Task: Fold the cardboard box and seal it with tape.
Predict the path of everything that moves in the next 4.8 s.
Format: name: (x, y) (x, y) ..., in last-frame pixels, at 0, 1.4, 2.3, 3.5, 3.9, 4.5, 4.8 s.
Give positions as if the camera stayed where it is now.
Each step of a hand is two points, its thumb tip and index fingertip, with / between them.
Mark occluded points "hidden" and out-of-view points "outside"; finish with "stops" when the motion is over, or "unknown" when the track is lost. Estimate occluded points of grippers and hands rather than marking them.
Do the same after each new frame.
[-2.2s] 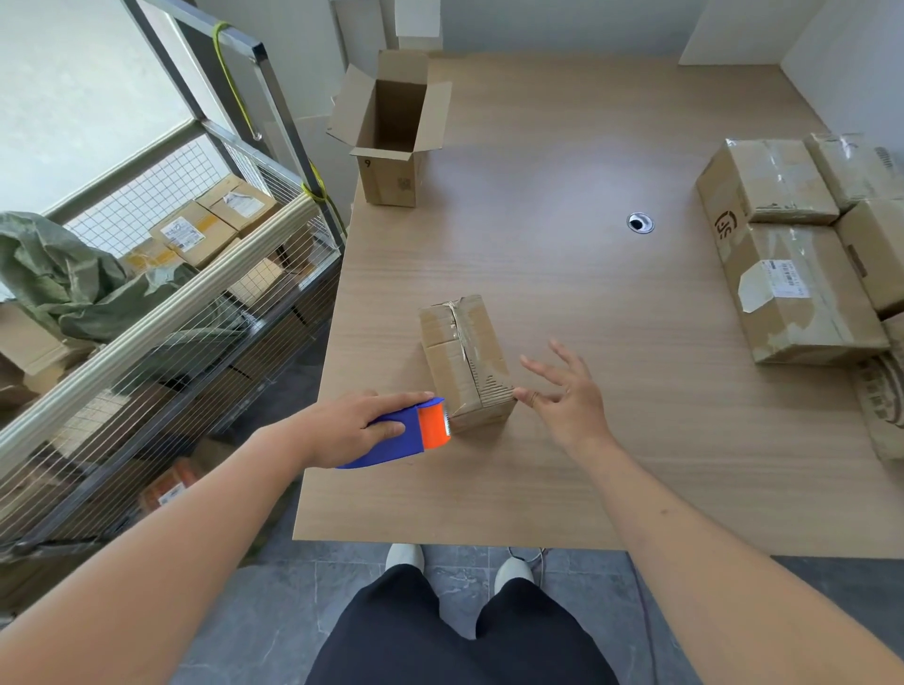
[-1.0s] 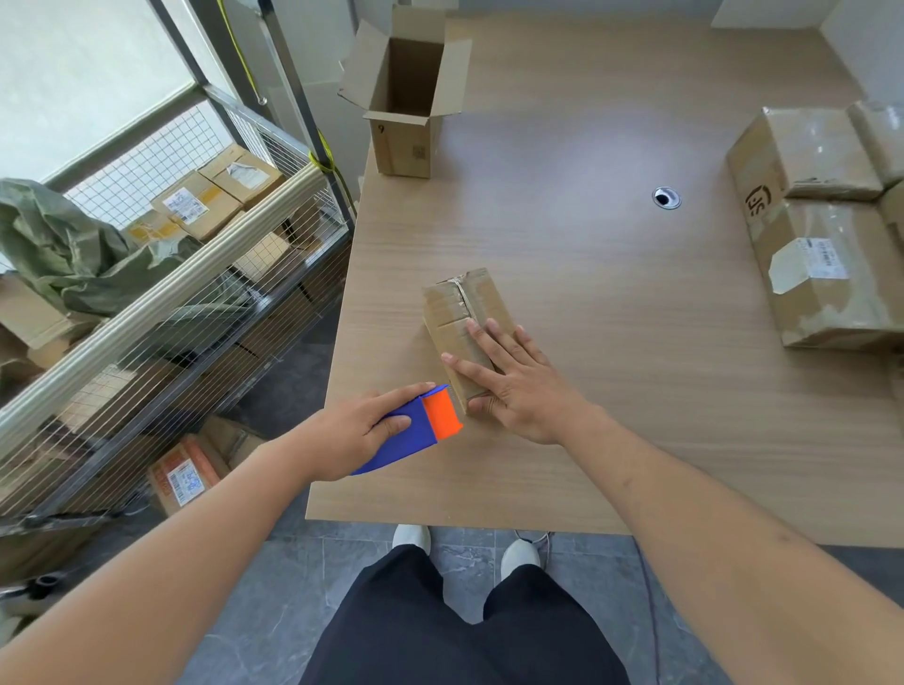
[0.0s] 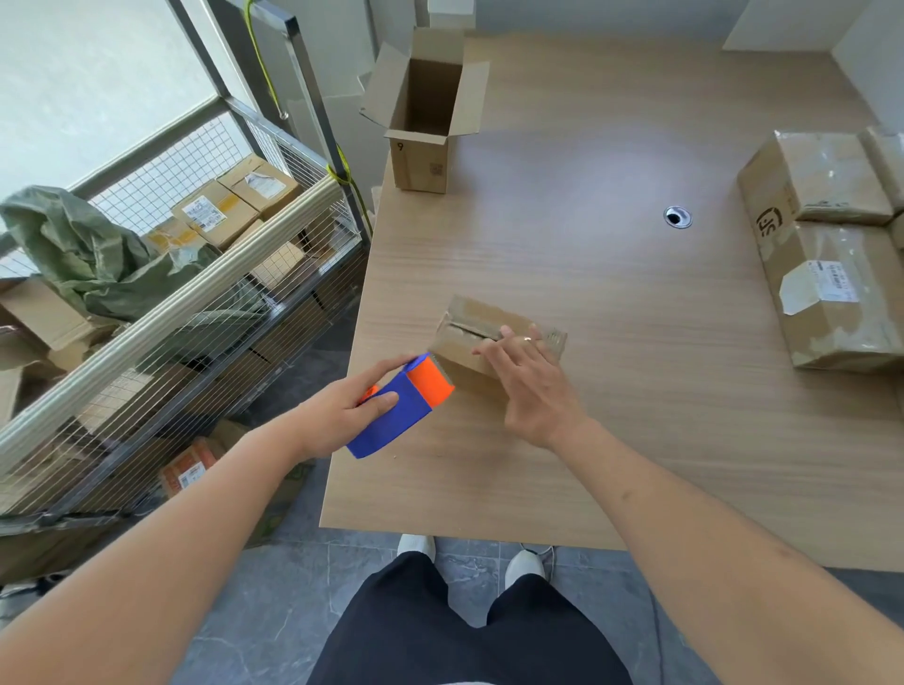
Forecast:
blue and orange tape dispenser: (398, 405) (416, 395) (389, 392) (414, 397) (417, 405) (421, 401) (436, 401)
small taped cardboard box: (497, 346) (499, 343) (499, 343) (503, 330) stops
left hand: (397, 393)/(417, 356) (394, 410)/(439, 356) (389, 376)/(428, 352) (411, 378)/(448, 358) (414, 377)/(448, 360) (428, 393)/(438, 354) (441, 400)/(445, 362)
right hand: (520, 402)/(482, 354) (462, 371)/(451, 368) (548, 386)/(548, 388) (495, 380)/(491, 343) (494, 379)/(489, 341) (476, 376)/(483, 346) (465, 383)/(486, 344)

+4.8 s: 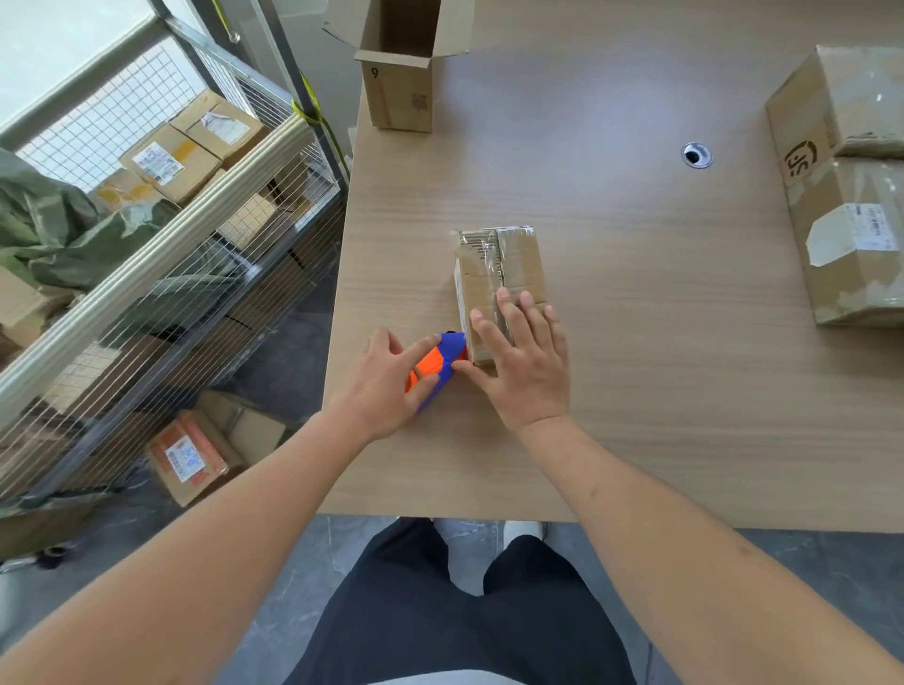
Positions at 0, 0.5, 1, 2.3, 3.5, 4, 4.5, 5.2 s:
blue and orange tape dispenser: (428, 371) (408, 375) stops
small taped cardboard box: (501, 294) (531, 323) (537, 332) (587, 365) (600, 343) (598, 347) (599, 353) (597, 357)
left hand: (433, 376)/(437, 333) (517, 391)/(500, 384) (506, 394)/(523, 372) (534, 388)/(565, 345) (568, 413)/(563, 384) (582, 422)/(567, 390) (576, 414)/(576, 385) (559, 430)/(578, 388)
right hand: (459, 357)/(482, 312) (527, 389)/(520, 335) (569, 388)/(550, 371) (596, 417)/(593, 348) (616, 416)/(606, 372) (630, 410)/(646, 376) (641, 402)/(650, 369) (626, 407)/(643, 371)

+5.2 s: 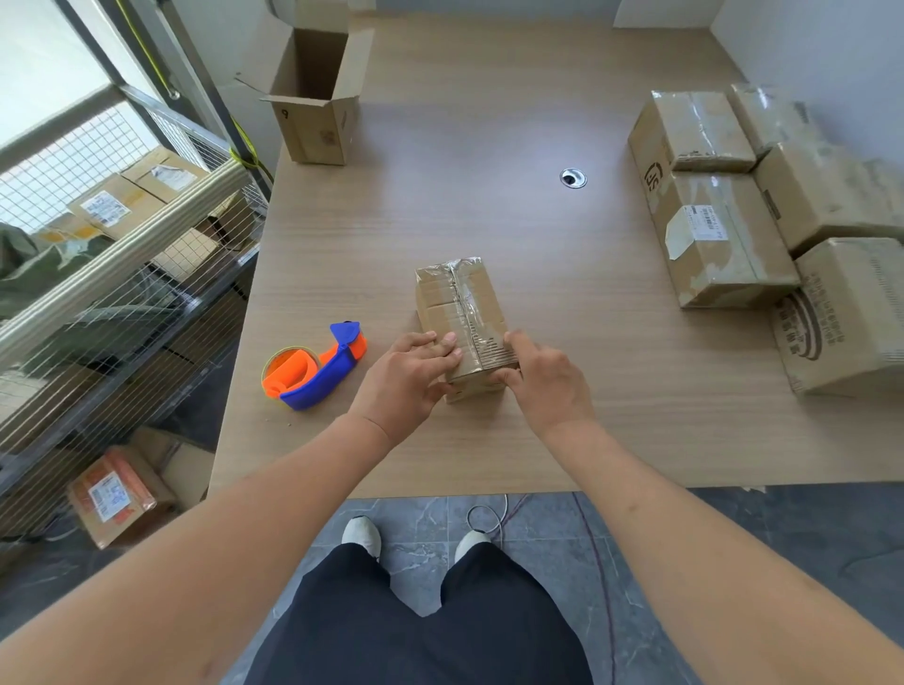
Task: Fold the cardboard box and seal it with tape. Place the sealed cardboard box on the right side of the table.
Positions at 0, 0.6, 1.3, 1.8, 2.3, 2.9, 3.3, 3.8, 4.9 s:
small taped cardboard box: (463, 326) (448, 326) (458, 281) (551, 237) (766, 315) (808, 357) (764, 355) (741, 341) (767, 353)
left hand: (441, 400)/(454, 359) (373, 351)/(386, 305) (360, 256)/(374, 205) (418, 179)/(447, 106) (723, 247)/(729, 174) (827, 285)/(815, 248) (796, 302)/(791, 271) (789, 329)/(771, 304) (716, 105)/(672, 62)
right hand: (494, 371)/(507, 339) (398, 375)/(454, 299) (375, 282)/(441, 208) (431, 213)/(552, 115) (813, 354)/outside (885, 377)/outside (821, 358)/(853, 305) (798, 353)/(826, 305) (762, 83)/(721, 48)

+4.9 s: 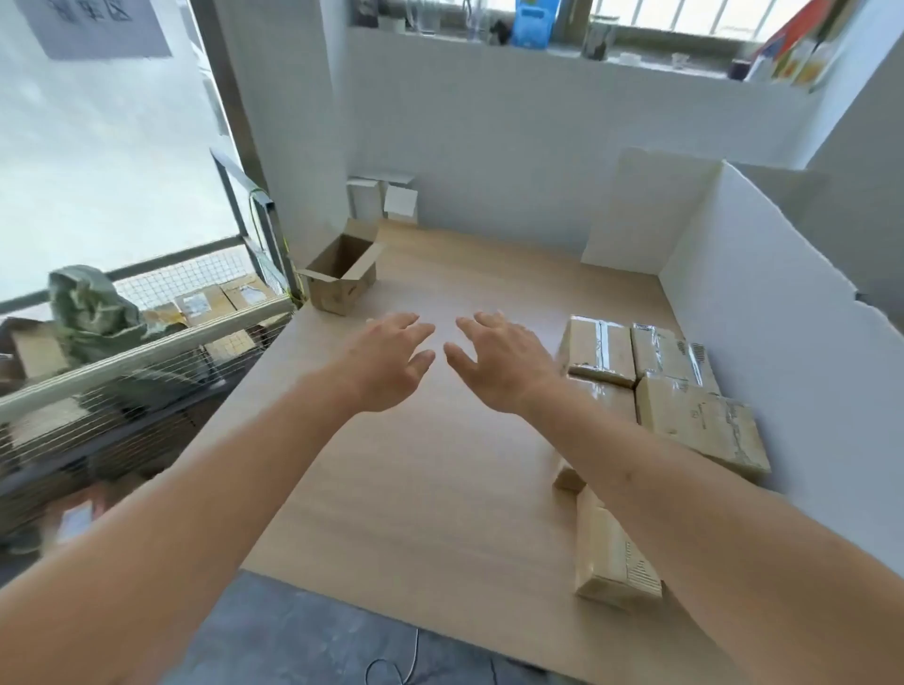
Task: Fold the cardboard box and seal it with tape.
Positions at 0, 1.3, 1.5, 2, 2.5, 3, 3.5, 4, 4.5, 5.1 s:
small brown cardboard box with flaps: (340, 270) (340, 270) (351, 264) (353, 272) (356, 311) (374, 384) (368, 433) (360, 442) (351, 441) (348, 435)
left hand: (429, 349)/(429, 322) (277, 260)/(286, 251) (284, 258)/(294, 251) (292, 261)/(303, 254) (292, 296)/(308, 288) (321, 366)/(333, 342) (327, 422)/(336, 378) (328, 441)/(318, 431) (290, 413)/(282, 403) (248, 472)/(253, 416)
right hand: (449, 344)/(461, 320) (291, 271)/(303, 275) (296, 275)/(309, 269) (316, 283)/(314, 278) (338, 327)/(328, 319) (375, 397)/(369, 401) (412, 440)/(399, 371) (386, 420)/(389, 401) (369, 436)/(379, 408) (364, 436)/(369, 419)

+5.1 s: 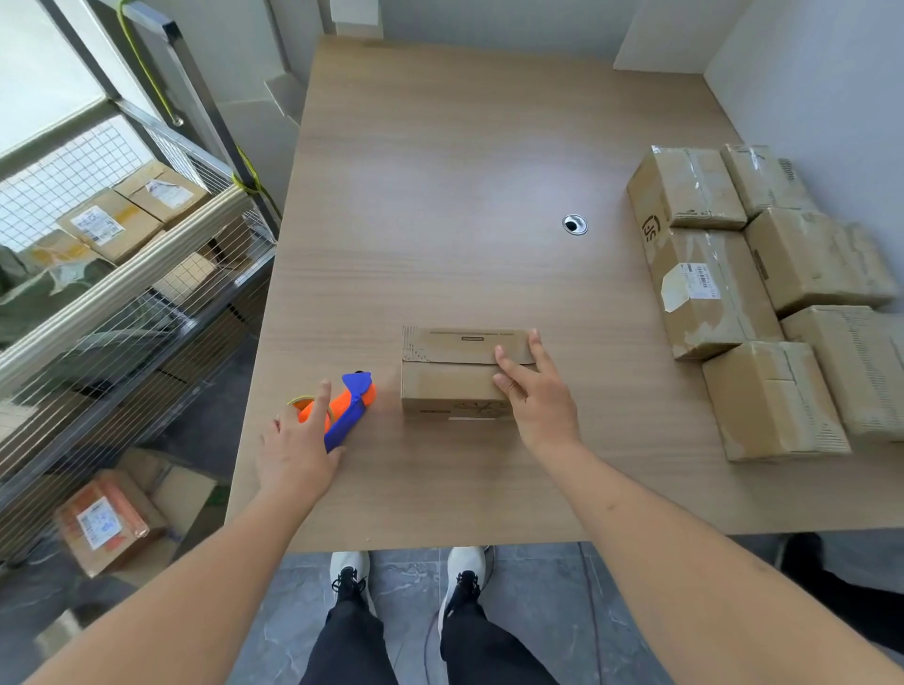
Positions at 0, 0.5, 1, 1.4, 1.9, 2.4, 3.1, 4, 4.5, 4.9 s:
blue and orange tape dispenser: (332, 411) (350, 362) (446, 374) (444, 370) (453, 375) (420, 381) (422, 384) (315, 417) (313, 434) (291, 462)
small brown cardboard box with flaps: (463, 373) (457, 382) (464, 396) (471, 397) (472, 393) (472, 393) (472, 393) (440, 400) (436, 410) (435, 402)
left hand: (343, 446)/(318, 378) (353, 391)/(302, 309) (402, 387)/(445, 292) (402, 385)/(445, 291) (458, 391)/(479, 347) (416, 389)/(439, 345) (419, 393)/(446, 352) (328, 401)/(357, 383) (319, 417)/(343, 396) (302, 438)/(323, 433)
right hand: (498, 373)/(493, 350) (490, 382)/(487, 353) (512, 387)/(497, 355) (500, 366)/(473, 341) (486, 364)/(480, 361) (534, 368)/(538, 375) (524, 376)/(527, 372) (503, 351)/(492, 342) (410, 378)/(461, 346) (365, 410)/(432, 345)

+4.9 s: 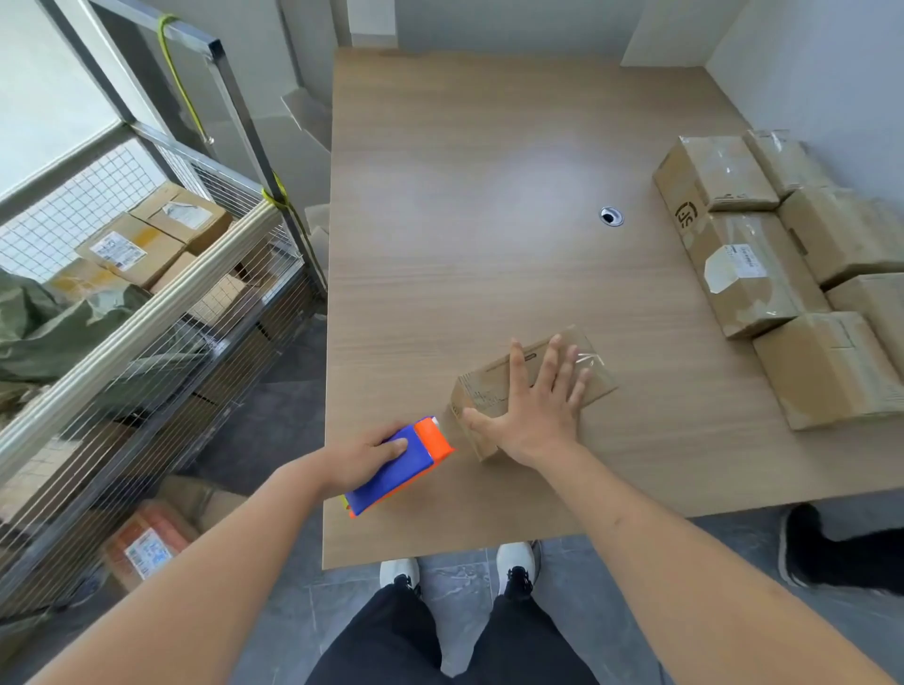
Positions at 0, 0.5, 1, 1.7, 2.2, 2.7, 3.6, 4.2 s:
blue and orange tape dispenser: (395, 466) (381, 429) (394, 411) (382, 449) (389, 446) (404, 445) (370, 444) (353, 392)
small brown cardboard box with flaps: (523, 395) (474, 361) (458, 362) (458, 362) (458, 362) (452, 353) (450, 354) (453, 362)
left hand: (404, 441)/(423, 434) (372, 444)/(398, 385) (382, 430)/(415, 365) (376, 435)/(409, 394) (390, 428)/(418, 392) (398, 436)/(425, 398) (367, 423)/(392, 398) (347, 377)/(366, 342)
right hand: (464, 407)/(520, 338) (478, 430)/(450, 353) (448, 384)/(430, 373) (547, 386)/(543, 389) (524, 394)/(518, 388) (451, 407)/(448, 363) (447, 417)/(442, 369) (447, 386)/(431, 339)

